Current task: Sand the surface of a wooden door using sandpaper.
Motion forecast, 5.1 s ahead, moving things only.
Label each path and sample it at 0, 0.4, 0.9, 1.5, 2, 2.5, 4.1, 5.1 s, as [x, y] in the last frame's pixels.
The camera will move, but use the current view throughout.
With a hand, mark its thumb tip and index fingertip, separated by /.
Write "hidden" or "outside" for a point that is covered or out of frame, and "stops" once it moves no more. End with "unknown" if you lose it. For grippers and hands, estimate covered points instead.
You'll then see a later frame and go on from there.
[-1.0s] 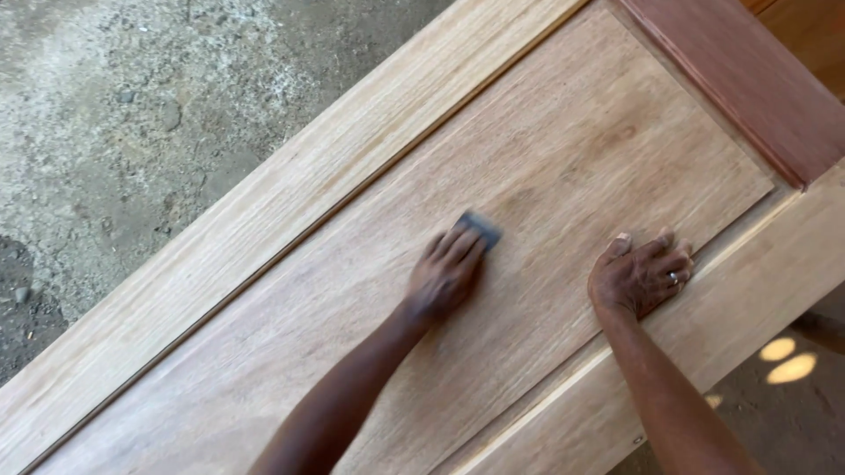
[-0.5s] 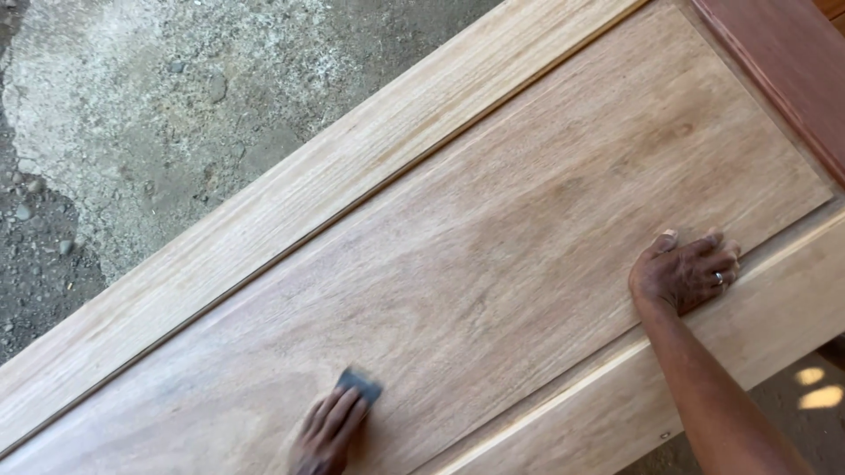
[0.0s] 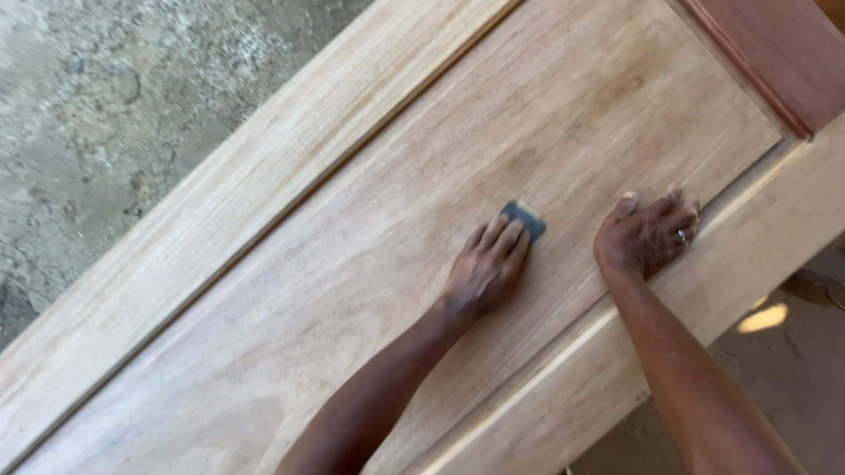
small dark gray sandpaper piece: [522, 222] [318, 427] [492, 197] [428, 291] [589, 127] [607, 151] [647, 93] [650, 117]
left hand: [512, 266]/[519, 241] [330, 448]/[332, 425] [493, 240]/[498, 214] [426, 324]/[437, 294] [588, 170]/[593, 143] [613, 189]/[616, 163] [667, 91]/[648, 89] [683, 96]/[659, 113]
right hand: [631, 192]/[683, 185] [629, 185]/[685, 180] [624, 191]/[679, 186] [605, 191]/[656, 185] [690, 198]/[707, 175] [765, 148]/[800, 109] unknown

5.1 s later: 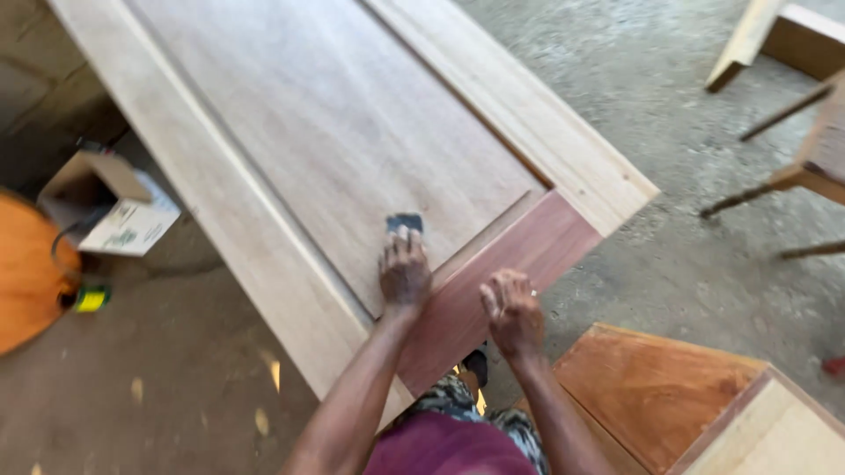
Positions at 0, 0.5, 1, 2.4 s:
small dark gray sandpaper piece: [404, 227] [340, 227] [403, 310] [367, 345]
left hand: [420, 255]/[411, 241] [365, 237]/[347, 228] [418, 314]/[400, 308] [383, 348]/[367, 336]
right hand: [485, 296]/[495, 287] [500, 258]/[515, 236] [534, 228]/[536, 212] [545, 229]/[547, 213]

